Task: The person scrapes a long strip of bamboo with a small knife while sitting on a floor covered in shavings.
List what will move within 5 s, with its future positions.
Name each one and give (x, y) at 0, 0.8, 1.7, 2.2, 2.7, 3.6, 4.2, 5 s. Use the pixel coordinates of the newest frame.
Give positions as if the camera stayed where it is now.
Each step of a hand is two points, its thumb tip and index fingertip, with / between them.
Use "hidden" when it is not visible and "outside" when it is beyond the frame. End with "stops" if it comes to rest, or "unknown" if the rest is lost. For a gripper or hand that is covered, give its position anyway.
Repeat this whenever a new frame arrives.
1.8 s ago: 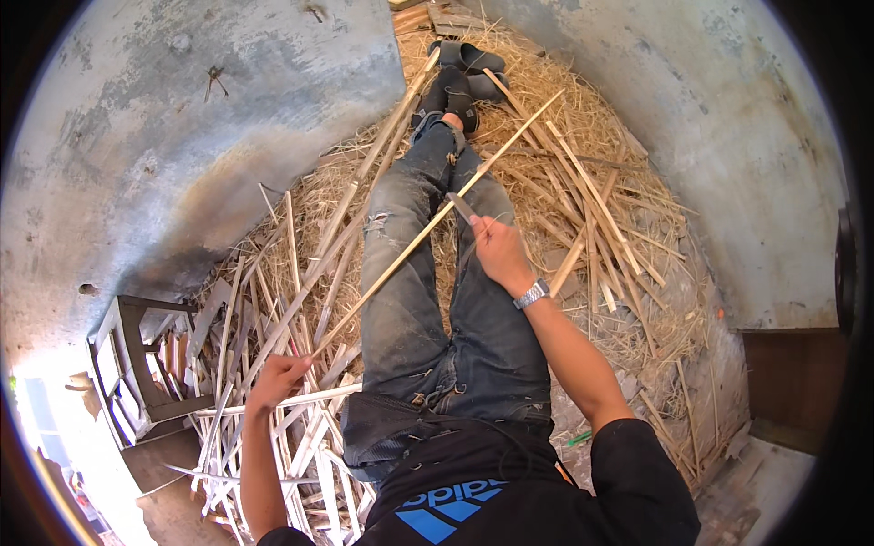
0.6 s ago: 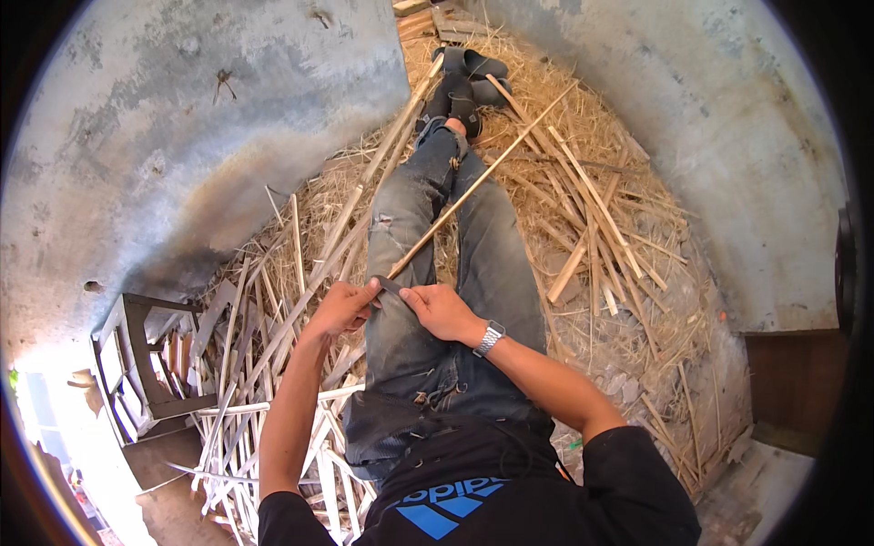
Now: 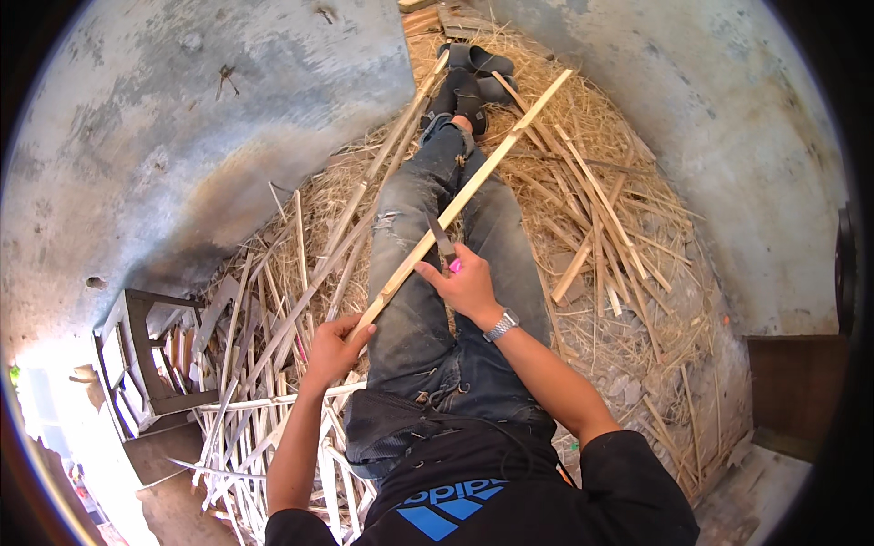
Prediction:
long bamboo strip: (429, 240) (418, 259) (438, 247) (439, 238) (435, 245) (427, 251) (442, 231) (421, 245)
small knife with pink handle: (445, 246) (486, 216) (419, 257) (453, 229) (391, 291) (470, 214) (426, 271) (475, 227)
left hand: (373, 329)/(367, 321) (304, 386)/(307, 377) (357, 330)/(349, 348) (384, 310)/(374, 335) (384, 311)/(371, 332) (353, 356)/(345, 348) (382, 322)/(369, 324) (327, 359)/(316, 346)
right hand: (424, 262)/(446, 269) (484, 230)/(484, 205) (441, 270)/(431, 247) (437, 264)/(431, 243) (419, 303)/(400, 281) (469, 227)/(468, 209) (439, 280)/(430, 257) (479, 242)/(476, 215)

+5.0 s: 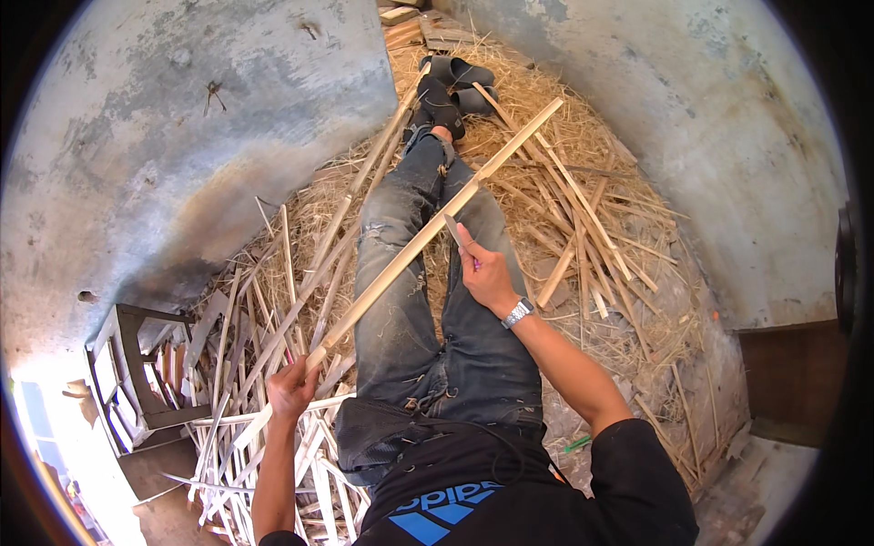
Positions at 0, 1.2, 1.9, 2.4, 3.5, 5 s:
long bamboo strip: (406, 255) (412, 242) (415, 231) (401, 259) (391, 276) (392, 252)
small knife with pink handle: (457, 236) (431, 287) (410, 290) (454, 235) (475, 232) (446, 212)
left hand: (316, 370)/(305, 357) (368, 328)/(352, 319) (319, 382)/(313, 382) (279, 417)/(274, 435) (254, 408)/(248, 423) (281, 375)/(277, 401)
right hand: (461, 250)/(458, 224) (434, 288)/(422, 265) (423, 300)/(408, 274) (458, 247)/(454, 222) (476, 242)/(472, 218) (451, 235)/(446, 221)

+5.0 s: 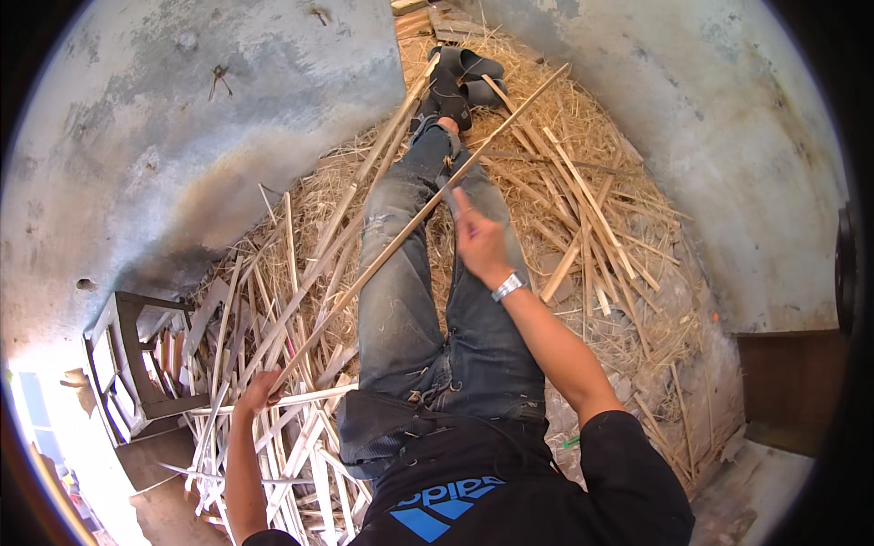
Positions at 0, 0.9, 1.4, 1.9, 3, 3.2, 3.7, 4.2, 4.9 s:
long bamboo strip: (396, 243) (406, 285) (420, 274) (420, 273) (429, 263) (429, 262) (436, 249) (459, 240) (441, 234)
small knife with pink handle: (452, 203) (519, 224) (511, 211) (476, 223) (532, 188) (423, 258) (399, 284) (405, 282) (455, 218)
left hand: (281, 367)/(277, 393) (277, 398)/(263, 407) (297, 363)/(278, 372) (319, 354)/(299, 365) (289, 380)/(281, 385) (297, 371)/(286, 382) (327, 357)/(316, 365) (316, 362)/(313, 364) (325, 370)/(323, 373)
right hand: (457, 227)/(452, 213) (515, 234)/(526, 209) (503, 231)/(504, 201) (482, 247)/(477, 215) (529, 200)/(524, 196) (449, 269)/(433, 243) (431, 296)/(408, 270) (432, 292)/(412, 264) (457, 249)/(448, 220)

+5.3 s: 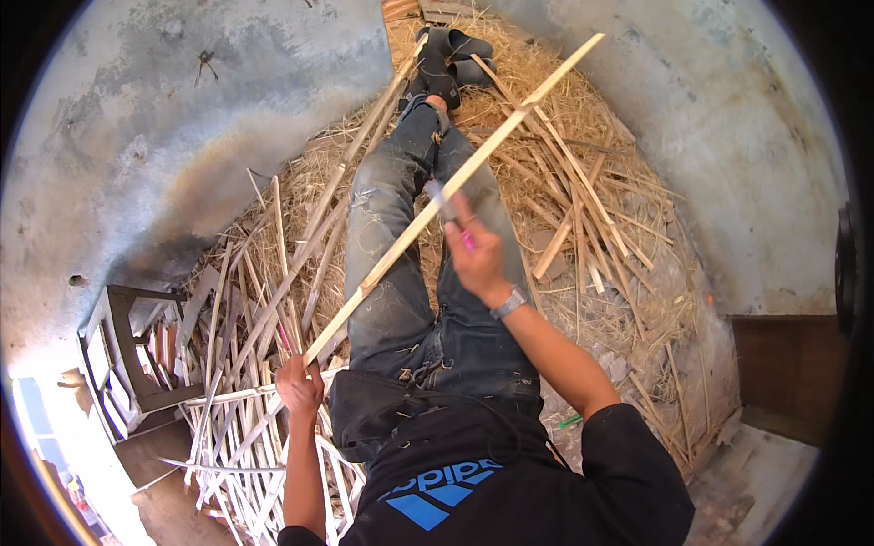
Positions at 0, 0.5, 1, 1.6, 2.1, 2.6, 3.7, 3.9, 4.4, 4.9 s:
long bamboo strip: (426, 216) (404, 239) (406, 242) (399, 247) (403, 239) (394, 223) (400, 219) (397, 219) (401, 216) (401, 208)
small knife with pink handle: (449, 212) (473, 171) (455, 194) (485, 173) (469, 183) (471, 147) (442, 188) (430, 185) (439, 193) (368, 250)
left hand: (312, 366)/(306, 367) (282, 361)/(281, 368) (326, 330)/(313, 333) (322, 335)/(306, 347) (335, 338)/(319, 353) (340, 327)/(327, 342) (354, 308)/(339, 323) (353, 307)/(338, 323) (355, 300)/(339, 316) (359, 293)/(345, 307)
right hand: (444, 233)/(452, 200) (450, 183)/(485, 150) (455, 209)/(459, 178) (485, 179)/(485, 157) (469, 191)/(470, 166) (462, 161)/(460, 139) (438, 197)/(432, 178) (439, 190)/(433, 167) (434, 204)/(426, 186) (389, 259)/(374, 240)

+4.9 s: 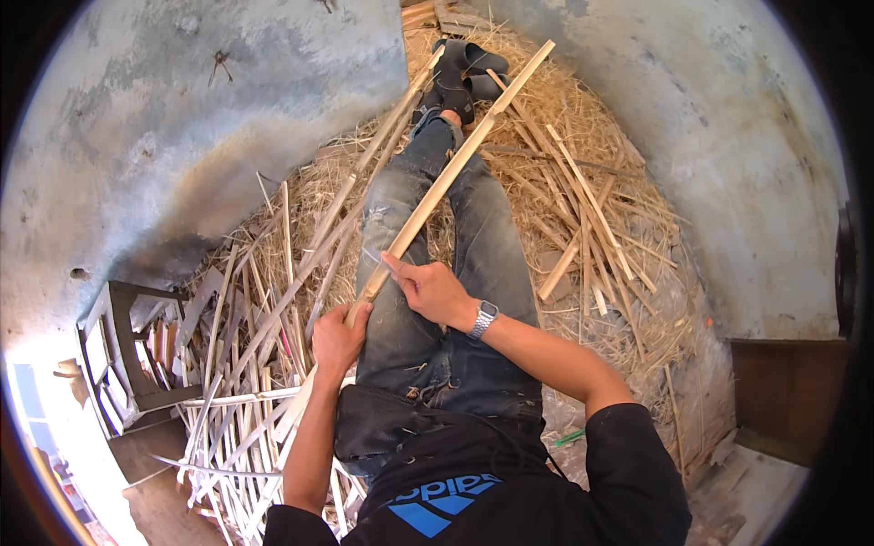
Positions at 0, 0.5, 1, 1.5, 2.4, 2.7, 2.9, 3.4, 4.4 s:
long bamboo strip: (415, 222) (408, 227) (406, 227) (405, 232) (402, 246) (401, 245) (406, 246) (414, 232) (412, 216)
small knife with pink handle: (381, 263) (402, 244) (399, 248) (462, 203) (442, 212) (437, 207) (441, 205) (415, 229) (436, 219)
left hand: (369, 306)/(353, 319) (340, 334)/(334, 338) (345, 326)/(338, 321) (392, 255)/(378, 240) (302, 311)/(295, 305) (355, 337)/(344, 329) (347, 329)/(335, 325) (364, 310)/(355, 307) (375, 295)/(365, 291)
right hand: (402, 274)/(387, 254) (421, 264)/(396, 251) (420, 266)/(394, 253) (431, 214)/(434, 217) (428, 227)/(430, 234) (442, 217)/(441, 205) (446, 211)/(446, 187) (420, 238)/(414, 214) (428, 233)/(428, 214)

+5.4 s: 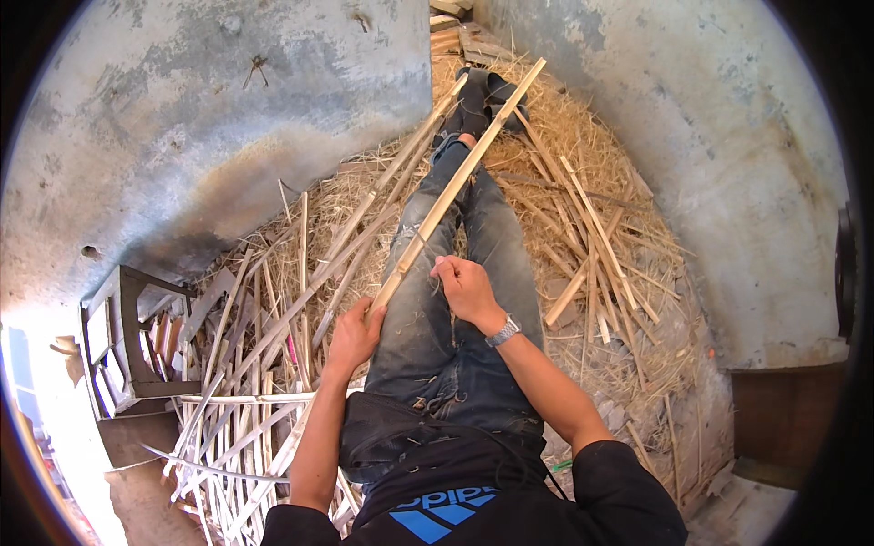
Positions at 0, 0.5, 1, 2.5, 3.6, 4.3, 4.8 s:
long bamboo strip: (425, 232) (428, 240) (422, 245) (412, 278) (429, 282) (415, 243) (385, 191)
small knife with pink handle: (434, 254) (406, 277) (411, 279) (502, 205) (516, 178) (679, 181) (506, 81)
left hand: (382, 308)/(373, 304) (380, 314)/(370, 312) (379, 323)/(373, 320) (333, 388)/(324, 384) (339, 394)/(330, 390) (329, 410)/(327, 410) (312, 331)/(304, 322)
right hand: (436, 261)/(441, 272) (407, 286)/(434, 298) (409, 288)/(435, 297) (501, 211)/(519, 232) (499, 194)/(508, 189) (657, 164)/(642, 154) (459, 99)/(469, 96)

